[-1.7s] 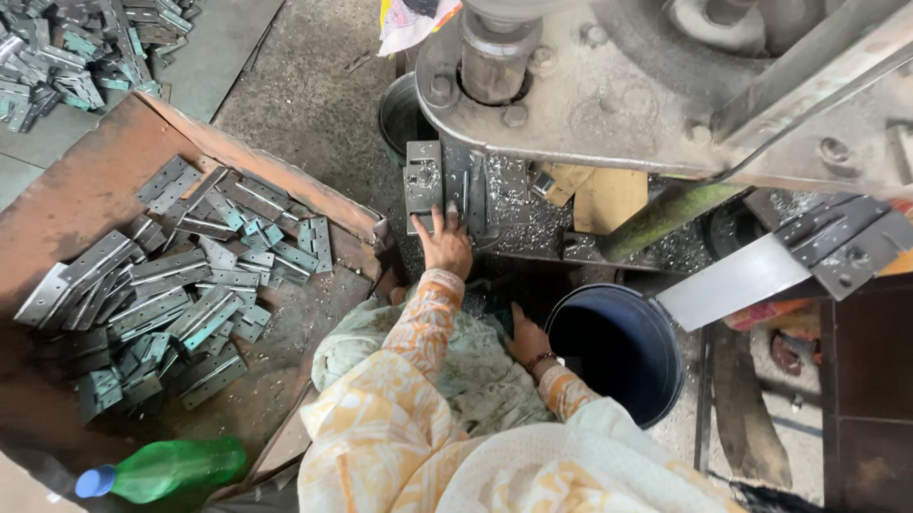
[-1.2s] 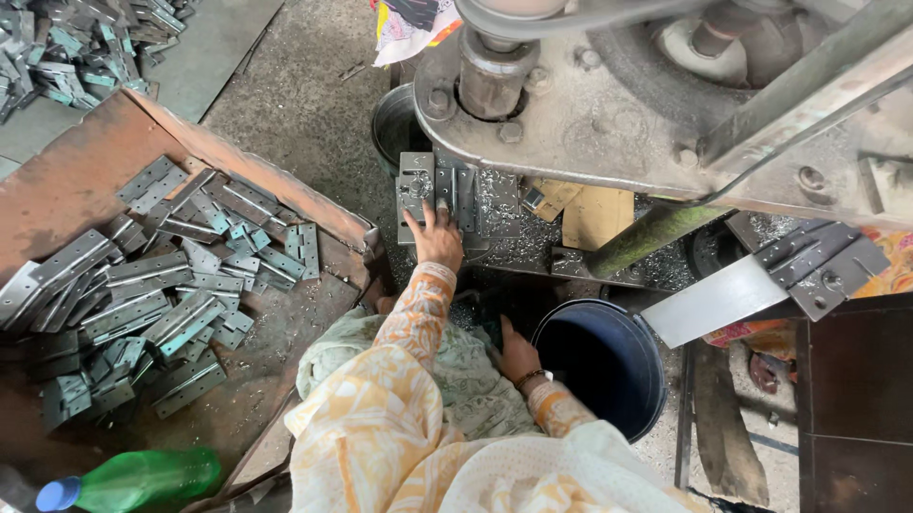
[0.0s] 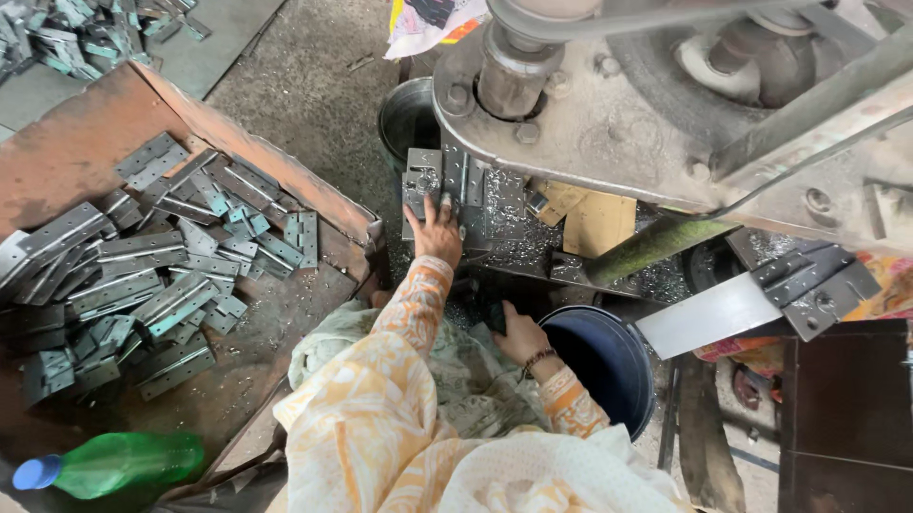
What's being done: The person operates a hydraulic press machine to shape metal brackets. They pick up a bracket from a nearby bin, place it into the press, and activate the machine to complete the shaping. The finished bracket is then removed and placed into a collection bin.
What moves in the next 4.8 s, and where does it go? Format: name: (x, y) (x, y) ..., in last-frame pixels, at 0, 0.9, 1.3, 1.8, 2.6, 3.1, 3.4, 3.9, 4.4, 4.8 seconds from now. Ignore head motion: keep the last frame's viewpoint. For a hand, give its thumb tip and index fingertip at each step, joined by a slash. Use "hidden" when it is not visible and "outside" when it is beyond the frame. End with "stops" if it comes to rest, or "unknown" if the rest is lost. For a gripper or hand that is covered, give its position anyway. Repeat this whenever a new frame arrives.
teal-tinted steel hinge: hidden hidden hidden hidden (226, 312) (340, 263) (457, 241) (457, 228) (469, 233) (464, 212)
left hand: (460, 231)/(452, 214) (315, 280)/(310, 270) (282, 378)/(270, 378) (247, 356)/(242, 348) (215, 321)/(210, 303) (317, 266)/(305, 245) (433, 234)/(423, 209) (470, 277)/(457, 248) (468, 277)/(471, 252) (472, 257)/(461, 242)

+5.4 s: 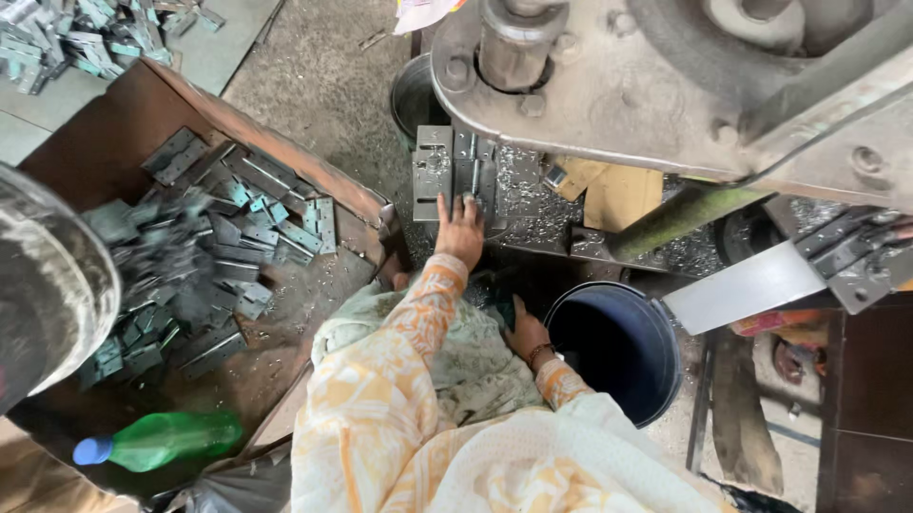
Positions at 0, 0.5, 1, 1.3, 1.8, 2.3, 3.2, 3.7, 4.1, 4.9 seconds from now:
teal-tinted steel hinge: (475, 174) (467, 175) (469, 168) (469, 156) (462, 153) (466, 150) (464, 206) (491, 217) (490, 216) (463, 199)
left hand: (474, 230)/(475, 208) (469, 214)/(459, 206) (467, 211)/(460, 207) (471, 199)/(464, 198) (459, 207)/(455, 198) (460, 189)/(458, 185) (460, 246)/(459, 228) (455, 219)/(449, 211) (434, 213)/(430, 186) (464, 232)/(458, 223)
right hand: (503, 332)/(517, 298) (509, 319)/(518, 283) (500, 323)/(515, 286) (503, 325)/(515, 290) (500, 321)/(512, 285) (496, 328)/(510, 293) (501, 319)/(515, 285) (511, 247)/(518, 235) (512, 236)/(517, 227) (503, 322)/(514, 287)

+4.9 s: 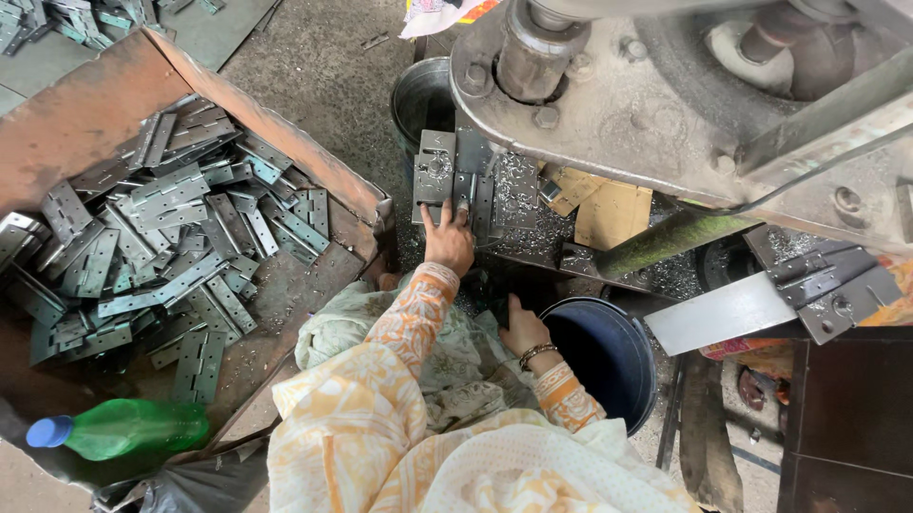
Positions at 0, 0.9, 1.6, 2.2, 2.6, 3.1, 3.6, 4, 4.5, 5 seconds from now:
teal-tinted steel hinge: (472, 202) (470, 186) (471, 179) (472, 164) (476, 164) (479, 157) stops
left hand: (470, 234)/(464, 226) (469, 223)/(461, 213) (465, 229)/(459, 214) (467, 214)/(465, 200) (467, 215)/(464, 203) (468, 213)/(464, 205) (465, 200)/(460, 183) (369, 217)/(362, 206) (257, 313)/(231, 305) (256, 305)/(229, 296)

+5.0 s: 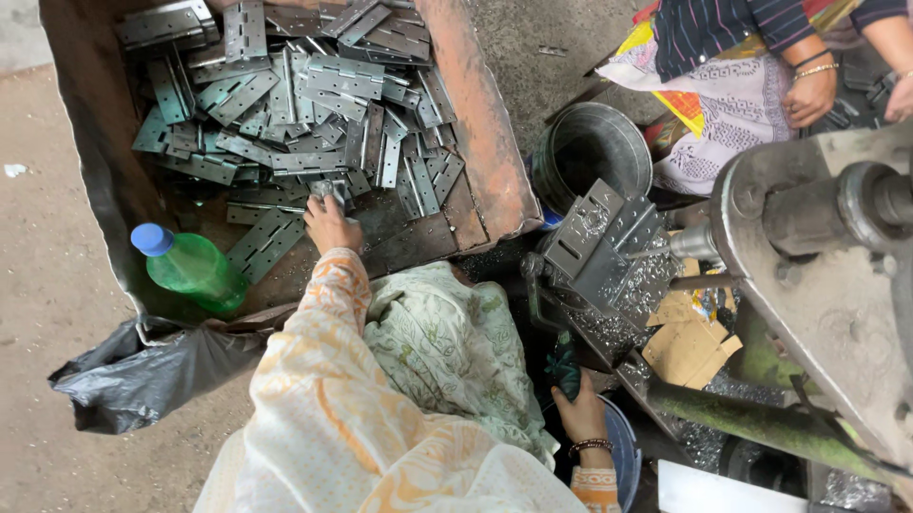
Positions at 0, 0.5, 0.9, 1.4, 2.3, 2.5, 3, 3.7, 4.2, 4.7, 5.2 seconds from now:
machine lever with cloth-wrapped grip: (564, 366) (567, 366) (582, 377) (568, 379) (560, 381) (567, 372) (551, 381) (547, 382) (564, 378) (561, 382) (548, 378)
grey steel hinge: (332, 197) (455, 207) (622, 281) (626, 266) (626, 256) (627, 252) (630, 256) (635, 245) (639, 239) stops
left hand: (347, 223)/(331, 201) (448, 207)/(452, 188) (588, 330)/(612, 301) (594, 296)/(600, 288) (603, 281)/(592, 268) (598, 284)/(591, 271) (596, 289)/(589, 275) (601, 285)/(595, 269) (607, 269)/(609, 249) (610, 264)/(607, 250) (611, 262)/(610, 245)
right hand: (554, 388)/(579, 365) (556, 388)/(581, 369) (565, 388)/(591, 371) (549, 396)/(578, 373) (542, 392)/(573, 370) (552, 385)/(582, 365) (530, 384)/(561, 366) (535, 389)/(566, 370) (550, 392)/(576, 372) (545, 394)/(576, 370) (527, 388)/(558, 368)

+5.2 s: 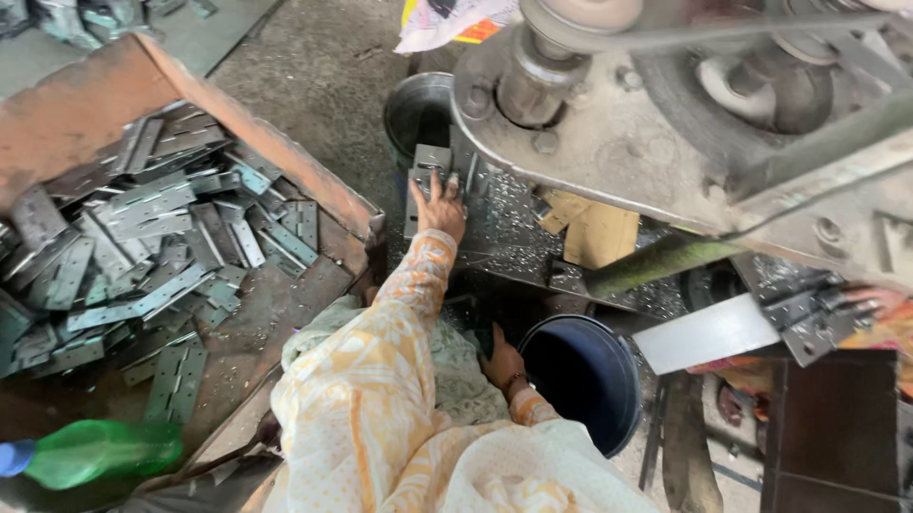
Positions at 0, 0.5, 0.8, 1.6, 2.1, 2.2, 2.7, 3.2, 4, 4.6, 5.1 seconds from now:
machine lever with cloth-wrapped grip: (482, 336) (495, 318) (496, 314) (505, 331) (498, 334) (497, 334) (490, 337) (487, 342) (489, 332) (485, 339) (478, 344)
grey steel hinge: (471, 174) (473, 187) (470, 213) (503, 232) (458, 233) (459, 230) (470, 218) (469, 210) (467, 200) (466, 184) (467, 167)
left hand: (462, 212)/(457, 199) (468, 227)/(461, 213) (459, 262)/(456, 245) (460, 240)/(467, 229) (444, 258)/(440, 233) (456, 269)/(450, 245) (466, 258)/(459, 247) (461, 254)/(454, 247) (460, 251)/(455, 241) (462, 238)/(458, 223) (463, 217)/(456, 204)
right hand: (476, 355)/(493, 322) (497, 340)/(509, 307) (498, 336)/(510, 305) (526, 260)/(531, 250) (471, 275)/(466, 250) (470, 276)/(464, 247) (490, 360)/(507, 318) (482, 357)/(499, 320) (487, 350)/(502, 317) (481, 351)/(498, 318) (475, 357)/(495, 321)

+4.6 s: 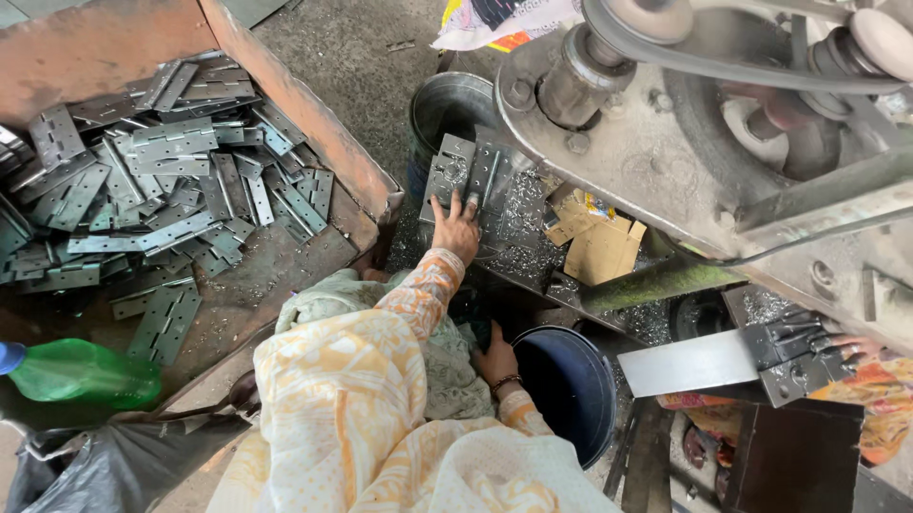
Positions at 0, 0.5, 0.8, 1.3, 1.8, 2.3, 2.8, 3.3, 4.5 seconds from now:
machine lever with cloth-wrapped grip: (481, 332) (473, 336) (484, 336) (489, 317) (493, 316) (489, 311) (489, 317) (489, 325) (479, 336)
grey-green steel hinge: (164, 323) (164, 323) (164, 323) (164, 323) (159, 325) (331, 220) (494, 228) (491, 212) (491, 191)
left hand: (479, 229)/(477, 214) (482, 210)/(477, 197) (479, 216)/(477, 193) (257, 285)/(233, 271) (194, 311)/(175, 296) (324, 213)/(306, 191) (482, 264)/(491, 243) (480, 246)/(480, 235) (482, 238)/(484, 216)

